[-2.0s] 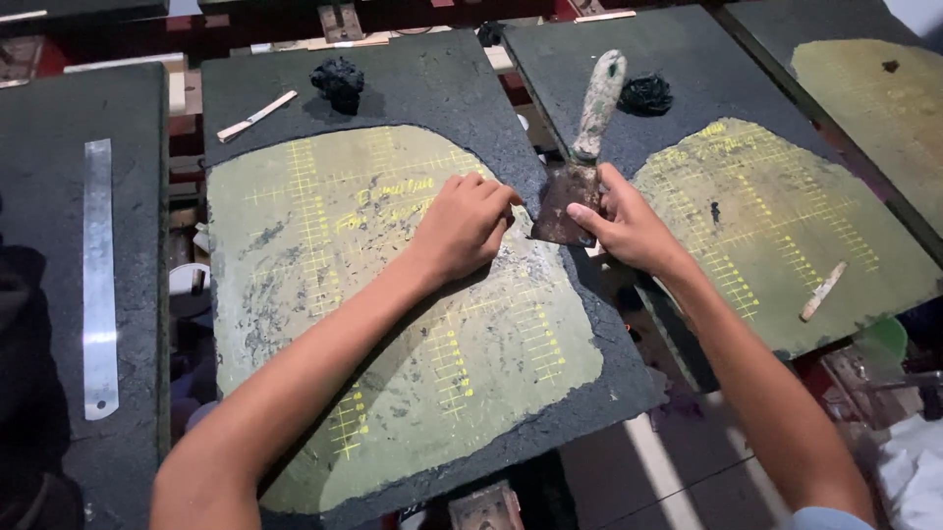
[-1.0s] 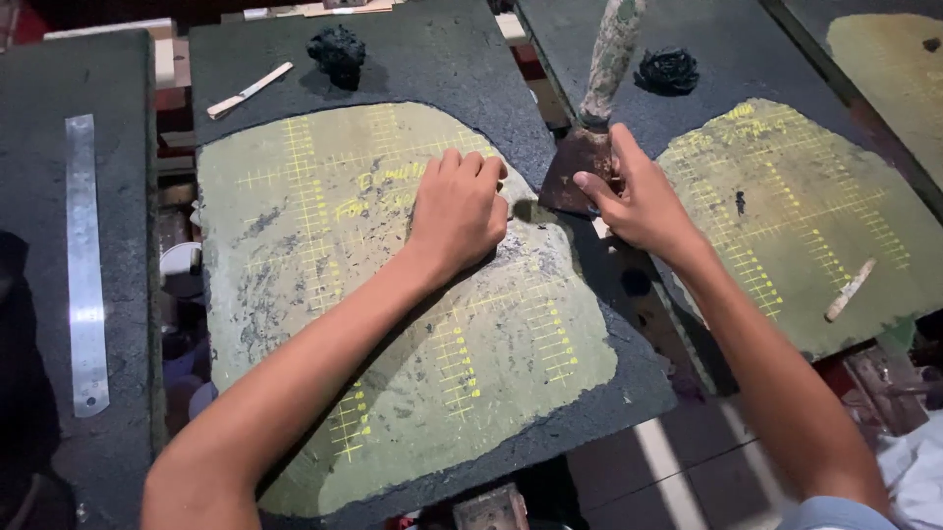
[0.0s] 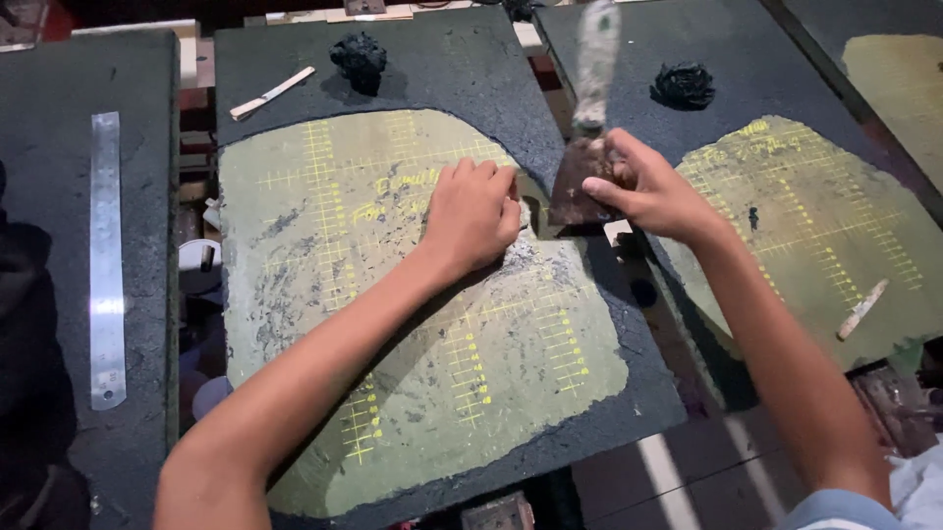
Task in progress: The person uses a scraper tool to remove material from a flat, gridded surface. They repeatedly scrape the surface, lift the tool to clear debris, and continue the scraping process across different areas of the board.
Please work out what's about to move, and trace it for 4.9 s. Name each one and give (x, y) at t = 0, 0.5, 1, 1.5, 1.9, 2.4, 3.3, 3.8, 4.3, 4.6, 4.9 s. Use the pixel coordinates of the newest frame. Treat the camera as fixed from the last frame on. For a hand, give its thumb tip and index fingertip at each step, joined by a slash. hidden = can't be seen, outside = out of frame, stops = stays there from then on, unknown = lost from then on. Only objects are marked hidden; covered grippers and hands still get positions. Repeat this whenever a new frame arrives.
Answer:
metal scraper with worn white-green handle: (588, 134) (685, 135) (651, 175) (646, 179) (645, 174) (701, 159) (724, 153) (716, 154) stops
left hand: (507, 206)/(506, 196) (525, 235)/(522, 230) (521, 228)/(506, 218) (536, 212)/(529, 207) (546, 209)/(537, 218) (564, 246)/(560, 241) (558, 221)/(554, 202) (554, 233)/(551, 232) (544, 234)/(542, 221) (570, 239)/(552, 234) (533, 221)/(527, 215)
right hand: (576, 183)/(584, 165) (647, 172)/(665, 164) (611, 220)/(639, 212) (606, 217)/(640, 205) (613, 218)/(641, 202) (650, 192)/(677, 182) (685, 184)/(710, 185) (678, 187)/(703, 186) stops

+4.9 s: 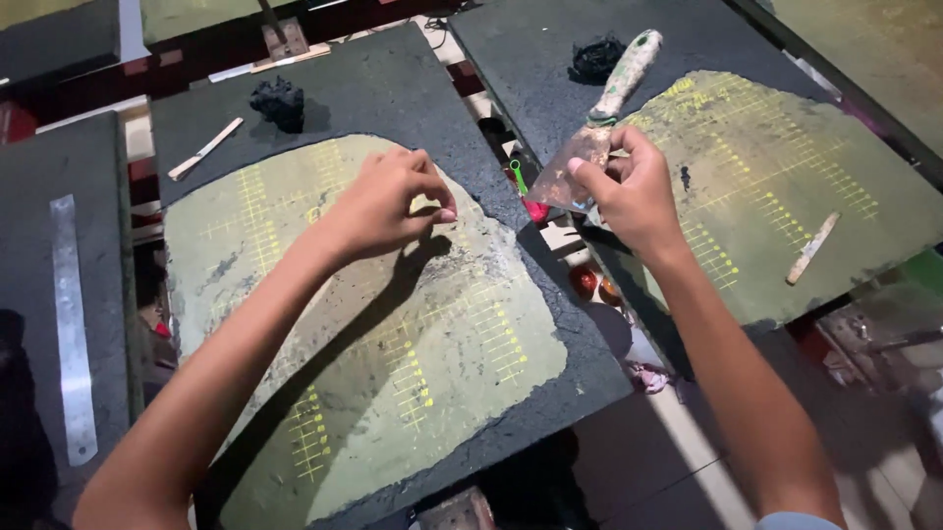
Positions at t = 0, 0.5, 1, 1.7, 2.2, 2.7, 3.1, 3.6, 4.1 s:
metal scraper with worn white-green handle: (600, 124) (598, 127) (585, 126) (516, 165) (495, 132) (490, 150) (488, 145) (398, 137) (405, 144)
left hand: (448, 221)/(443, 215) (451, 233)/(448, 229) (444, 221)/(431, 212) (295, 271)/(283, 235) (369, 248)/(361, 222) (397, 237)/(392, 240) (366, 241)/(362, 227) (388, 201)/(380, 183) (399, 212)/(392, 208)
right hand: (570, 163)/(594, 159) (577, 166)/(601, 165) (564, 164)/(586, 159) (472, 215)/(503, 212) (440, 173)/(469, 178) (449, 189)/(466, 177) (456, 190)/(473, 182) (403, 190)/(414, 161) (415, 201)/(428, 173)

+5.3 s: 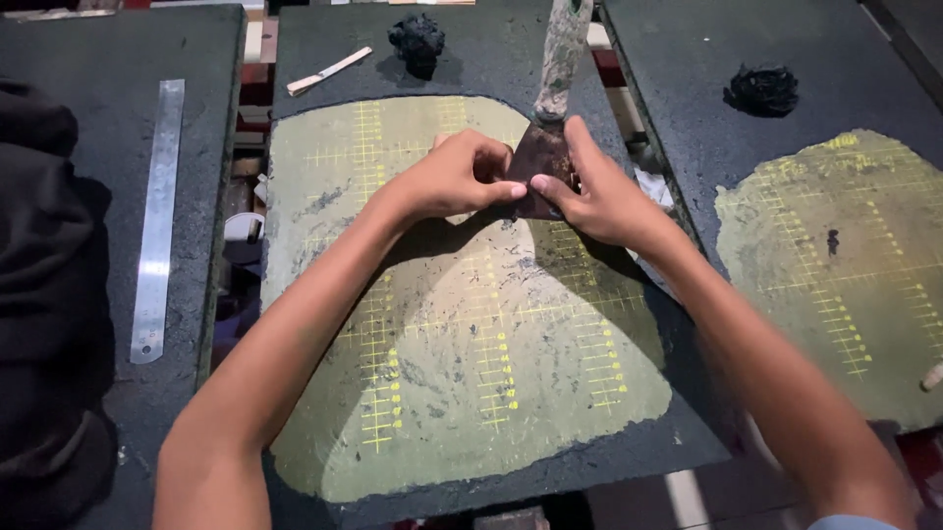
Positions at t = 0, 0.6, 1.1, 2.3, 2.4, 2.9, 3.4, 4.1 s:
metal scraper with worn white-green handle: (547, 118) (535, 117) (559, 106) (533, 123) (530, 123) (524, 123) (539, 123) (609, 173)
left hand: (515, 193)/(507, 193) (514, 198)/(499, 195) (515, 170)/(514, 178) (509, 206)/(496, 204) (507, 210)/(495, 208) (505, 207)/(493, 203) (514, 204)/(494, 205) (519, 162)/(517, 184)
right hand: (542, 182)/(562, 129) (530, 177)/(542, 149) (537, 157)/(547, 131) (543, 177)/(541, 137) (536, 179)/(533, 133) (526, 179)/(526, 143) (532, 176)/(545, 156) (505, 199)/(504, 136)

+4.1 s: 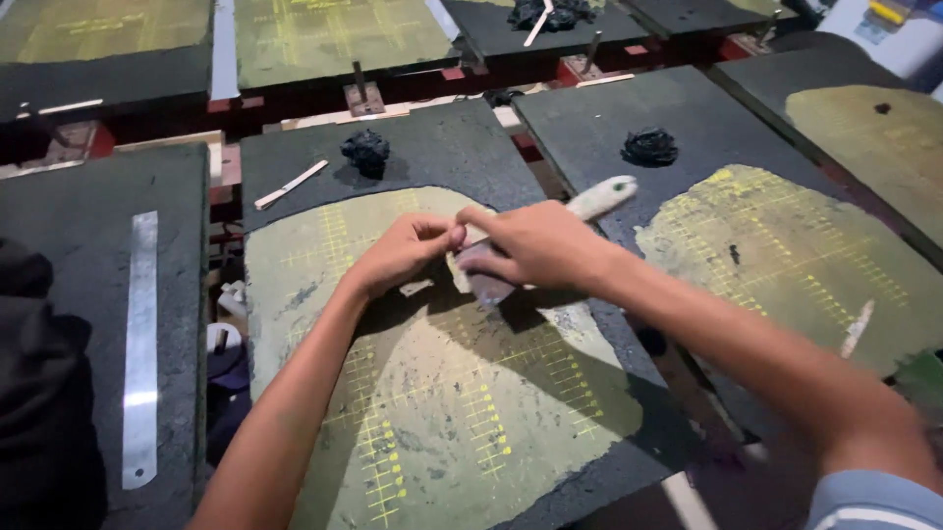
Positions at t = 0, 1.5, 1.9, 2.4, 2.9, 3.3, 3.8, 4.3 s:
metal scraper with worn white-green handle: (542, 231) (545, 228) (549, 257) (558, 244) (560, 262) (556, 261) (554, 260) (617, 220)
left hand: (469, 234)/(471, 252) (441, 245)/(451, 212) (437, 243)/(448, 208) (438, 244)/(450, 209) (442, 246)/(453, 208) (436, 247)/(451, 211) (451, 281)/(464, 256) (463, 305)/(472, 280)
right hand: (464, 266)/(453, 216) (484, 277)/(489, 273) (482, 268)/(493, 261) (485, 275)/(493, 273) (481, 275)/(487, 275) (476, 254)/(492, 257) (476, 250)/(490, 257) (549, 182)/(560, 192)

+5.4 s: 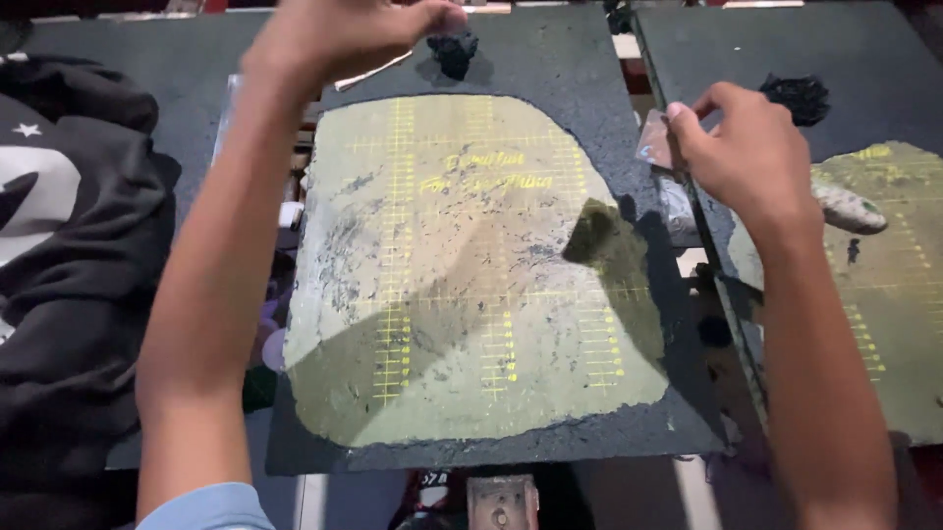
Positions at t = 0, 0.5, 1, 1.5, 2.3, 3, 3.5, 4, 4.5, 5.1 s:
metal scraper with worn white-green handle: (754, 177) (755, 184) (721, 189) (585, 235) (556, 222) (568, 225) (573, 233) (579, 236) (574, 237) (565, 229)
left hand: (459, 15)/outside (463, 42)/(469, 46) (491, 76)/(516, 20) (448, 300)/(464, 242) (434, 302)/(443, 233) stops
right hand: (672, 108)/(690, 130) (662, 122)/(678, 155) (628, 138)/(646, 141) (490, 253)/(501, 230) (464, 256)/(481, 223) (469, 244)/(508, 233) (458, 253)/(499, 248) (464, 249)/(507, 246) (453, 251)/(494, 249) (452, 239)/(495, 240)

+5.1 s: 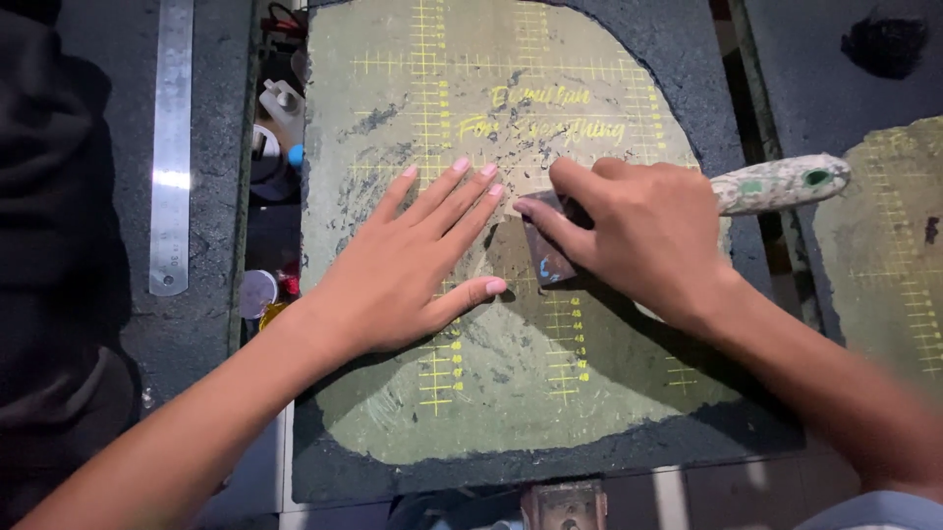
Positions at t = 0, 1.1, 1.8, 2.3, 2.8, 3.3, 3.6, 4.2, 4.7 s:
metal scraper with worn white-green handle: (681, 203) (639, 189) (662, 195) (660, 217) (651, 241) (650, 244) (648, 243) (653, 242) (658, 242)
right hand: (520, 205)/(577, 209) (505, 254)/(552, 230) (510, 247)/(559, 228) (506, 241)/(556, 230) (535, 265)/(548, 188) (541, 271)/(549, 192) (541, 273)/(548, 202) (547, 280)/(549, 199) (550, 269)/(559, 201)

